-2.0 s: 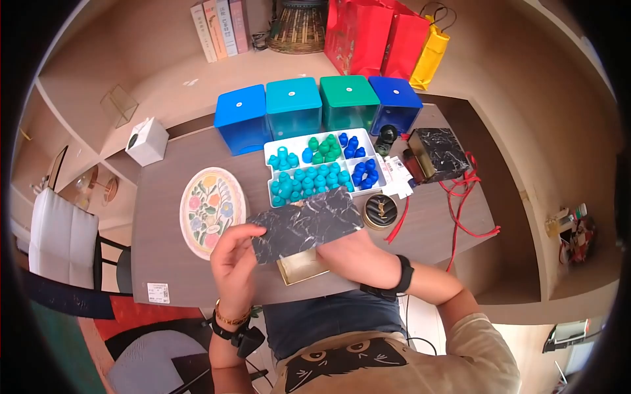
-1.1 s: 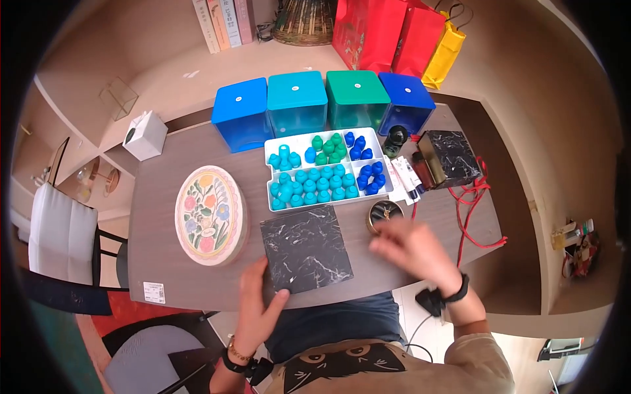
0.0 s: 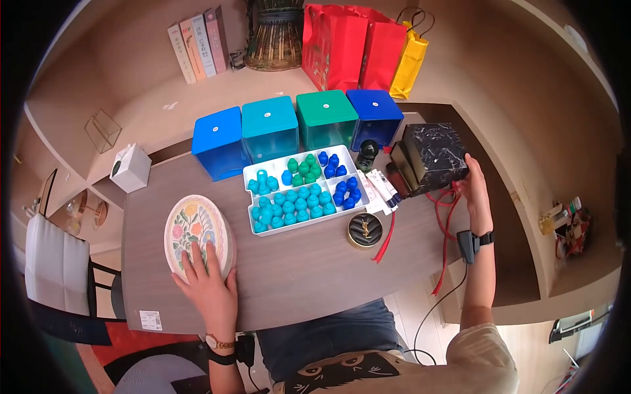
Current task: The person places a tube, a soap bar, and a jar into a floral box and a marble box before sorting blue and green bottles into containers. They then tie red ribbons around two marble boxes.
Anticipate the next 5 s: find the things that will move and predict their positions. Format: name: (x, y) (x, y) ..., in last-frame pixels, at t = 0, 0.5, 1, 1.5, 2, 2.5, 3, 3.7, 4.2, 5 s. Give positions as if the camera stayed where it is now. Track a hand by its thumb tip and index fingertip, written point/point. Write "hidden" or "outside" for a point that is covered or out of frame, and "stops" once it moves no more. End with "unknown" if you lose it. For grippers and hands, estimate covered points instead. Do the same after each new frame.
oval floral box lid: (197, 237) (194, 241) (199, 240) (241, 278) (281, 278) (290, 272) (291, 273) (272, 259) (165, 238) (197, 236)
white tube with gold cap: hidden hidden hidden hidden hidden hidden hidden hidden (286, 285) (308, 277)
left hand: (231, 272)/(206, 245) (219, 290)/(210, 267) (185, 207)/(178, 201) (200, 278)/(198, 286) (235, 288)/(228, 302) (244, 286)/(232, 301) (243, 288)/(236, 301) (214, 286)/(209, 262) (180, 274)/(170, 272) (249, 295)/(245, 285)
right hand: (468, 153)/(459, 157) (456, 177)/(460, 169) (311, 312)/(296, 287) (289, 303)/(293, 264) (326, 278)/(334, 247) (336, 266)/(344, 237) (338, 263)/(345, 235) (339, 267)/(344, 224) (312, 294)/(300, 275) (334, 285)/(328, 264)

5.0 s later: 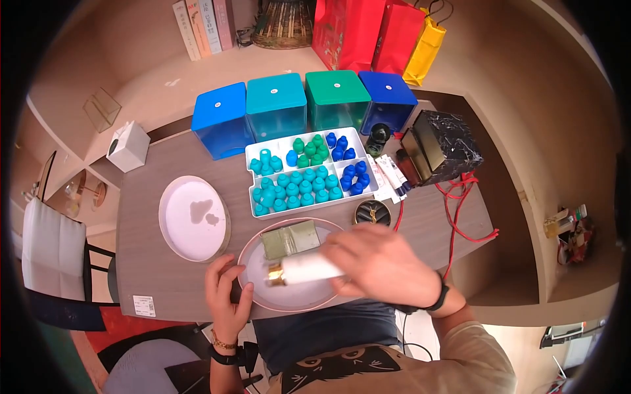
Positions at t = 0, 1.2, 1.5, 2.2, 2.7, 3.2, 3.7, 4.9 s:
pink oval box base: (296, 264) (291, 266) (292, 273) (290, 276) (291, 276) (291, 276) (282, 273) (288, 272)
white tube with gold cap: (314, 268) (407, 209) (413, 208) stops
green wrapped soap bar: (290, 239) (290, 239) (288, 249) (393, 187) (405, 184) (407, 195) (416, 210) (419, 228)
left hand: (247, 283)/(243, 271) (243, 285)/(238, 263) (247, 290)/(244, 264) (238, 298)/(237, 272) (239, 296)/(237, 272) (237, 296)/(237, 273) (229, 294)/(228, 272) (215, 263)/(208, 254)
right hand: (340, 277)/(334, 253) (415, 225)/(405, 208) (318, 278)/(294, 251) (410, 203)/(399, 166) (421, 196)/(409, 170) (425, 215)/(420, 176) (436, 224)/(425, 193) (317, 271)/(305, 253)

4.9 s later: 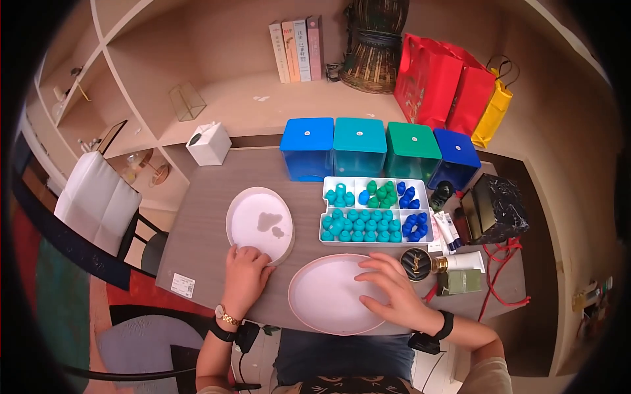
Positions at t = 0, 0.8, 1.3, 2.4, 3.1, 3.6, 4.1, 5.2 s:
oval floral box lid: (259, 226) (345, 290) (243, 265) (302, 293) (269, 286) (265, 215) stops
pink oval box base: (339, 294) (347, 290) (351, 288) (307, 282) (262, 277) (258, 204) stops
left hand: (270, 270)/(267, 261) (289, 316)/(291, 310) (203, 291)/(201, 295) (254, 291)/(253, 270) (260, 325)/(246, 320) (257, 245)/(246, 236) (376, 317)/(376, 323) (373, 314)/(373, 321)
right hand: (364, 299)/(359, 281) (385, 297)/(397, 254) (379, 330)/(375, 324) (346, 318)/(328, 316) (374, 309)/(372, 292) (365, 329)/(358, 297) (360, 295)/(338, 293) (354, 296)/(339, 289)

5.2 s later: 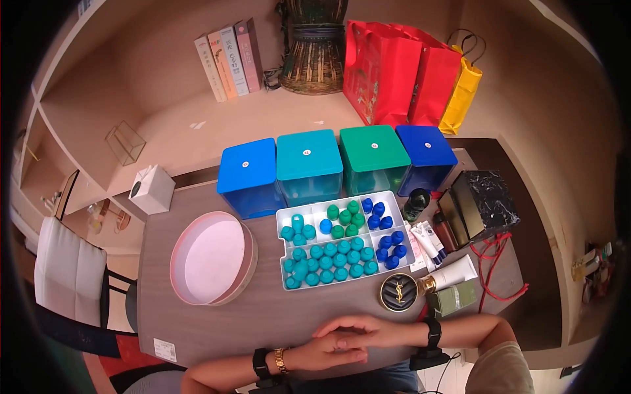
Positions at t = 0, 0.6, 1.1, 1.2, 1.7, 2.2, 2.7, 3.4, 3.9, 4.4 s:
pink oval box base: (211, 258) (211, 258) (211, 258) (211, 258) (211, 258) (205, 252) (210, 265) (312, 342) (336, 338) (335, 339)
left hand: (362, 357)/(363, 361) (365, 358)/(365, 361) (365, 361)/(366, 358) (366, 365)/(365, 364) (247, 290)/(237, 283) (212, 292)/(211, 289) (227, 308)/(217, 305) (302, 391)/(302, 391) (329, 384)/(328, 379) (326, 380)/(281, 331)

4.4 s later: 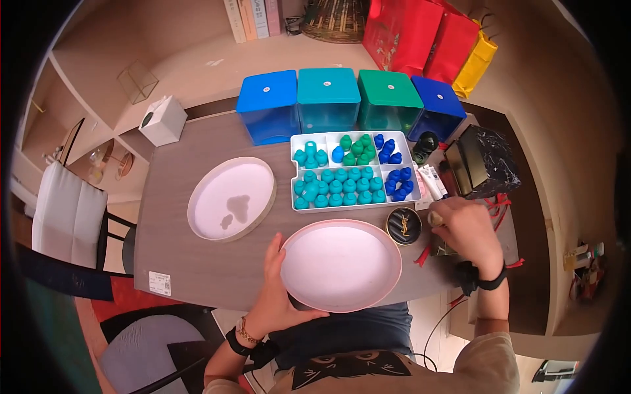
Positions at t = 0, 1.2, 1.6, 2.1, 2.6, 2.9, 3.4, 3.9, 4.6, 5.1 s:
oval floral box lid: (232, 199) (232, 199) (232, 199) (232, 199) (232, 199) (232, 199) (231, 204) (300, 289) (341, 259) (343, 256)
pink oval box base: (340, 265) (337, 261) (341, 261) (339, 261) (339, 261) (340, 261) (336, 262) (365, 259) hidden hidden
white tube with gold cap: (444, 217) (336, 251) (335, 253) (335, 253) (335, 253) (335, 253) (335, 253) (335, 253) hidden hidden
green wrapped soap bar: (446, 246) (446, 246) (454, 242) (429, 255) (339, 284) (343, 283) (343, 283) (343, 283) hidden hidden
left hand: (326, 314)/(288, 247) (324, 308)/(289, 248) (324, 310)/(288, 249) (323, 308)/(291, 249) (324, 308)/(290, 250) (325, 308)/(291, 249) (229, 251)/(223, 241) (248, 345)/(236, 330) (279, 259)/(275, 235) (278, 257)/(279, 233)
right hand: (441, 230)/(439, 214) (376, 259)/(372, 243) (459, 260)/(465, 221) (432, 278)/(446, 232) (349, 305)/(340, 267) (375, 274)/(383, 236) (384, 277)/(387, 260) (392, 317)/(453, 260) (397, 259)/(404, 238) (396, 265)/(405, 233)

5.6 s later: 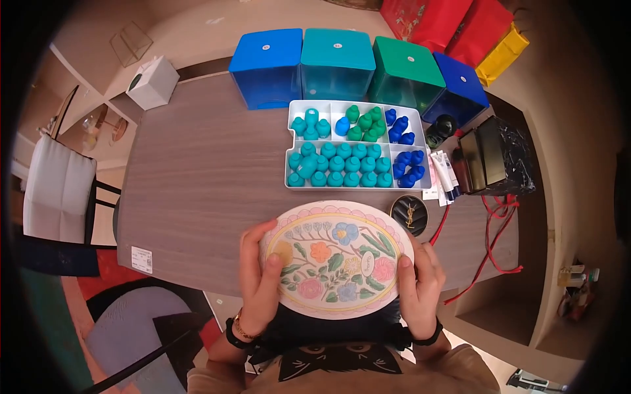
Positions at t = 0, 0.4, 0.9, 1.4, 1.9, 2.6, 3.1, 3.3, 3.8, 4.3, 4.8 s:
oval floral box lid: (337, 259) (337, 257) (335, 260) (323, 263) (322, 267) (321, 256) (322, 259) (323, 258) (326, 259) (326, 259) (283, 263)
left hand: (276, 255)/(274, 226) (286, 251)/(277, 223) (290, 254)/(278, 223) (275, 266)/(267, 228) (276, 254)/(273, 226) (223, 244)/(245, 211) (253, 239)/(263, 225) (263, 238)/(272, 222) (283, 246)/(286, 229) (309, 271)/(296, 231) (293, 315)/(312, 265)
right hand: (403, 257)/(406, 233) (401, 255)/(404, 231) (399, 256)/(398, 237) (389, 254)/(383, 236) (389, 255)/(384, 237) (376, 263)/(394, 229) (375, 267)/(393, 233) (375, 262)/(389, 232) (381, 259)/(386, 233) (379, 259)/(388, 228) (353, 291)/(362, 249)

